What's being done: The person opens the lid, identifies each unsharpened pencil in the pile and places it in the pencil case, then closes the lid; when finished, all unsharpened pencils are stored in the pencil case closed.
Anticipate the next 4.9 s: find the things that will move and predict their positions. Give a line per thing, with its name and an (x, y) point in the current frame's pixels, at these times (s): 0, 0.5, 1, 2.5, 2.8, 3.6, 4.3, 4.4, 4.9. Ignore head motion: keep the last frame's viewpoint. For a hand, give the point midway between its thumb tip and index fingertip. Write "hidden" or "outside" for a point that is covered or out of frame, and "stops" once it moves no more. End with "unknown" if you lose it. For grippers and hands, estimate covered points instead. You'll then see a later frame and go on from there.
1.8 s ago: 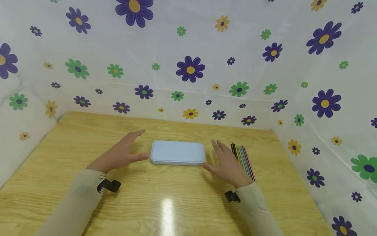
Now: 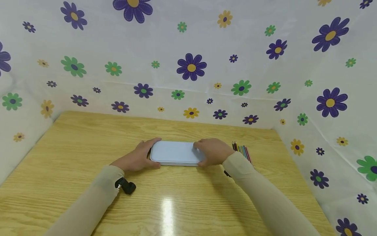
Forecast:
right hand: (196, 156) (196, 157) (197, 157) (198, 155) (199, 154) (204, 136) (206, 131) stops

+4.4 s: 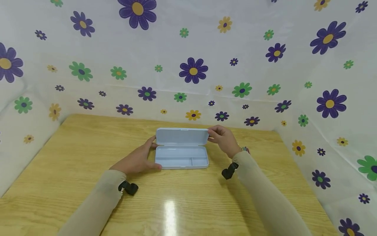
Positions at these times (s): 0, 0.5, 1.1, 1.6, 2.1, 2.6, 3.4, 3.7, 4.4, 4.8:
red pencil: hidden hidden (254, 167) (254, 167) (254, 167) (254, 167) (259, 168) (260, 168) (259, 158) (246, 152)
right hand: (208, 131) (207, 132) (205, 138) (214, 140) (246, 153) (253, 167) (257, 168) (259, 168) (259, 159) (247, 155)

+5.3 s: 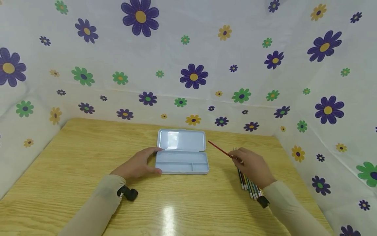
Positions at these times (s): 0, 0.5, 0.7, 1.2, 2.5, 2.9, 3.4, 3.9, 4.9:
red pencil: (229, 155) (210, 151) (204, 151) (192, 154) (180, 160) stops
right hand: (230, 157) (212, 153) (207, 154) (195, 156) (185, 160) (185, 160) (193, 156) (224, 150) (251, 174)

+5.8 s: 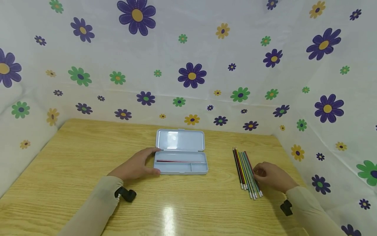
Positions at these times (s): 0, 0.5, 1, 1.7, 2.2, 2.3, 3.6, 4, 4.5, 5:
red pencil: (253, 173) (254, 173) (256, 173) (263, 172) (259, 163) (256, 161) (211, 154) (200, 156) (187, 155) (181, 154)
right hand: (252, 174) (252, 174) (254, 173) (261, 171) (257, 163) (254, 162) (213, 156) (203, 157) (192, 156) (186, 156)

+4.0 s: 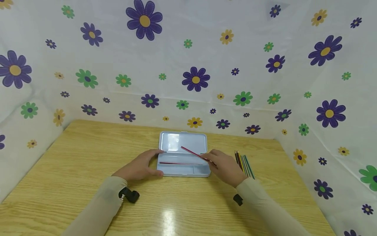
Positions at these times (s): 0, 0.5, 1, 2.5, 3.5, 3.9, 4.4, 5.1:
red pencil: (203, 158) (191, 157) (185, 157) (181, 160) stops
right hand: (205, 159) (195, 158) (188, 158) (186, 160) (202, 161) (236, 160) (250, 171) (252, 175)

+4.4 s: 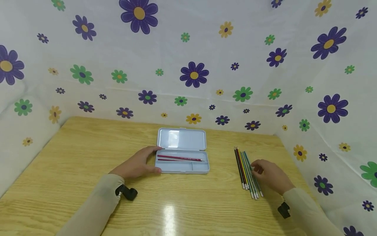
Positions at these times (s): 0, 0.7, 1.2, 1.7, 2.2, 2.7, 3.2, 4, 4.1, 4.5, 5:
teal pencil: (253, 174) (253, 173) (254, 176) (256, 176) (259, 177) (260, 170) (254, 163) (230, 158) (228, 159) (221, 157) (217, 158)
right hand: (250, 169) (252, 173) (255, 175) (257, 174) (259, 176) (260, 170) (254, 161) (234, 156) (232, 156) (226, 155) (223, 156)

